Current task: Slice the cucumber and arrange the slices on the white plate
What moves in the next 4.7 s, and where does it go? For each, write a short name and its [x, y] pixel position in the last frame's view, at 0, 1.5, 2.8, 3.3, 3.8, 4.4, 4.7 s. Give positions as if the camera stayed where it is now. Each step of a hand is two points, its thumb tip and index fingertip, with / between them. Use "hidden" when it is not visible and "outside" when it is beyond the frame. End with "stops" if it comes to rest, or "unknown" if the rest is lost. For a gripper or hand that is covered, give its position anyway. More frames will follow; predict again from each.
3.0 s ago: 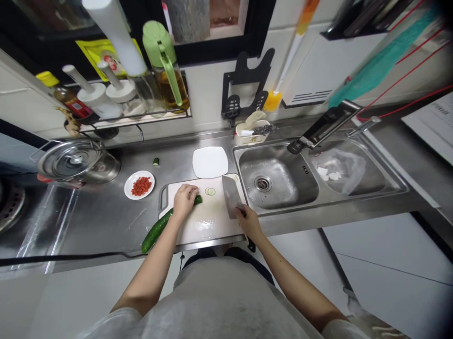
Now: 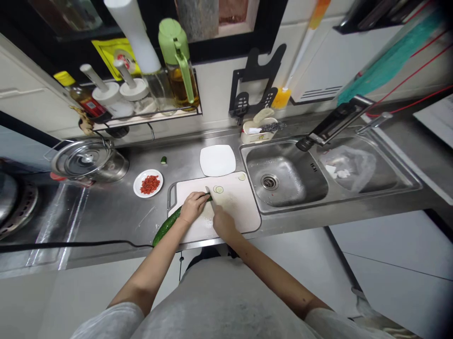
kitchen knife with black handle: [214, 209] [245, 213] [250, 210] [231, 204] [218, 208] stops
thin cucumber slice: hidden [222, 205] [220, 191] stops
left hand: [206, 200]/[210, 196] [223, 204]/[221, 201] [216, 185]/[217, 185] [203, 201]/[208, 196] stops
right hand: [218, 215]/[216, 209] [250, 215]/[246, 211] [256, 214]/[253, 210] [232, 207]/[230, 211] [221, 211]/[220, 210] [221, 215]/[219, 213] [220, 215]/[218, 213]

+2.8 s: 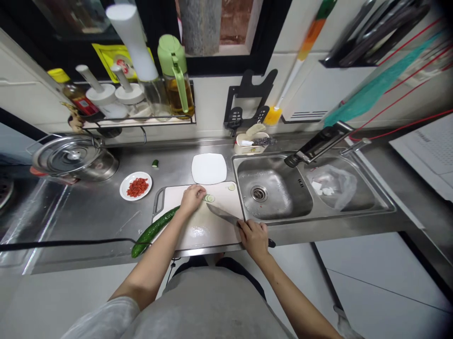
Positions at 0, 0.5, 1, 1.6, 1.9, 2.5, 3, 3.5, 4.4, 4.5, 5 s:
kitchen knife with black handle: [235, 220] [217, 213] [204, 216] [204, 217] [203, 217] [203, 218] [201, 217] [201, 217] [211, 216] [218, 218] [230, 216]
left hand: [204, 193]/[205, 193] [190, 208]/[195, 203] [190, 209]/[197, 204] [191, 210]/[197, 204] [191, 209]/[197, 203] [191, 209]/[197, 203] [191, 209]/[197, 203] [191, 209]/[197, 203] [189, 205]/[193, 198] [186, 200]/[188, 192] [208, 207]/[209, 201]
right hand: [241, 226]/[239, 221] [217, 216]/[215, 220] [206, 220]/[206, 218] [206, 224]/[205, 222] [205, 224]/[204, 222] [204, 224]/[203, 221] [203, 225]/[202, 221] [203, 225]/[202, 219] [214, 221]/[213, 216] [220, 220]/[218, 214] [236, 221]/[231, 207]

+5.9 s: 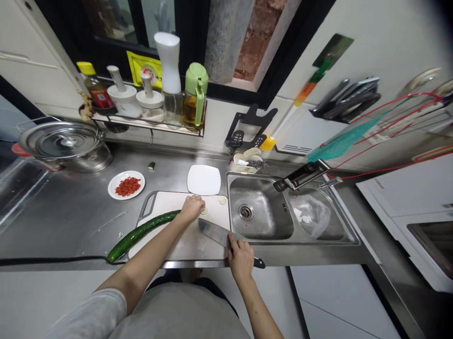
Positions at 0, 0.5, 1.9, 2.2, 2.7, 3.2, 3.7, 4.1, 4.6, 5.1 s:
kitchen knife with black handle: [226, 238] [219, 230] [191, 227] [191, 226] [191, 226] [190, 226] [188, 225] [189, 223] [212, 224] [218, 232]
thin cucumber slice: hidden hidden hidden hidden hidden hidden hidden hidden [195, 214] [200, 223]
left hand: [204, 207]/[203, 209] [181, 205]/[183, 204] [181, 216]/[188, 212] [181, 216]/[188, 212] [182, 216]/[188, 212] [181, 215]/[188, 212] [181, 215]/[188, 213] [181, 215]/[187, 212] [183, 198]/[184, 193] [201, 221]/[201, 219]
right hand: [232, 248]/[230, 234] [219, 233]/[217, 237] [194, 235]/[193, 229] [193, 235]/[193, 230] [192, 235]/[191, 232] [190, 234]/[189, 229] [190, 234]/[189, 229] [189, 231]/[189, 227] [218, 230]/[215, 218] [225, 238]/[221, 224]

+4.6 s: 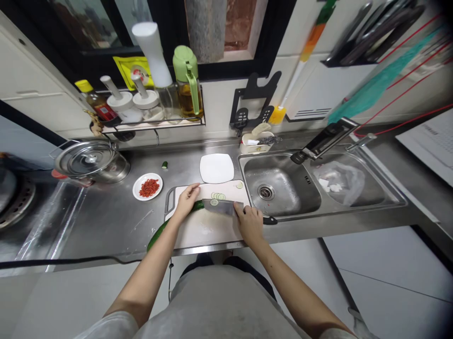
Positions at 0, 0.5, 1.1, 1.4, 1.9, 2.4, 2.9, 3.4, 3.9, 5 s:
kitchen knife with black handle: [233, 209] [241, 216] [252, 219] [253, 219] [234, 213] [214, 213] [214, 215] stops
thin cucumber slice: [214, 202] [221, 211] [224, 199] [223, 198] [214, 196] stops
left hand: [199, 190]/[200, 185] [222, 208]/[221, 206] [224, 196]/[225, 197] [224, 195]/[224, 196] [202, 206]/[205, 201] stops
right hand: [239, 214]/[235, 203] [249, 220]/[242, 208] [261, 224]/[256, 212] [260, 223]/[256, 212] [236, 216]/[235, 219] [217, 218]/[217, 215] [218, 221]/[217, 219] [217, 221]/[216, 219] stops

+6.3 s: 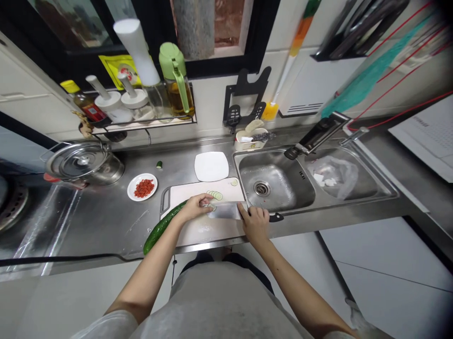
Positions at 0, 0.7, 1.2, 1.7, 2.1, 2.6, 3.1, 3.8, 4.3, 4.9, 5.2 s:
kitchen knife with black handle: [236, 211] [248, 213] [251, 214] [229, 210] [211, 211] [209, 213] [210, 214] [207, 212] stops
thin cucumber slice: [212, 207] [222, 198] [219, 195] [209, 193] stops
left hand: [213, 208]/[214, 198] [219, 196]/[225, 191] [217, 191]/[220, 190] [196, 200]/[199, 197] stops
right hand: [246, 216]/[238, 203] [255, 217]/[251, 207] [259, 219]/[256, 209] [232, 214]/[232, 216] [214, 216]/[214, 214] [212, 220]/[211, 216] [212, 219]/[211, 214] stops

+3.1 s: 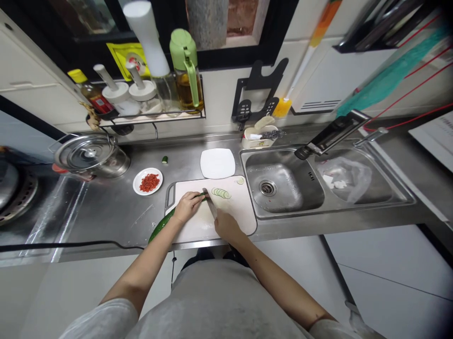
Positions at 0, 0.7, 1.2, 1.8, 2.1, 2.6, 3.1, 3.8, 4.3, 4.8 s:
kitchen knife with black handle: [214, 212] [212, 210] [212, 210] [212, 210] [212, 208] [234, 203] [249, 214] [257, 222] [257, 220] [237, 212]
thin cucumber slice: hidden hidden hidden hidden hidden [212, 196] [224, 207] [230, 196] [226, 194] [214, 192]
left hand: [201, 200]/[205, 197] [201, 200]/[205, 197] [200, 200]/[206, 197] [201, 199]/[206, 197] [201, 200]/[206, 196] [201, 186]/[200, 181] [223, 203]/[224, 202] [228, 193]/[231, 194] [226, 191]/[227, 191] [198, 195]/[201, 193]
right hand: [217, 218]/[215, 213] [216, 218]/[213, 215] [215, 218]/[213, 213] [216, 217]/[212, 214] [215, 215]/[213, 212] [242, 207]/[237, 197] [256, 218]/[250, 207] [266, 228]/[261, 216] [266, 227]/[261, 215] [240, 215]/[239, 218]

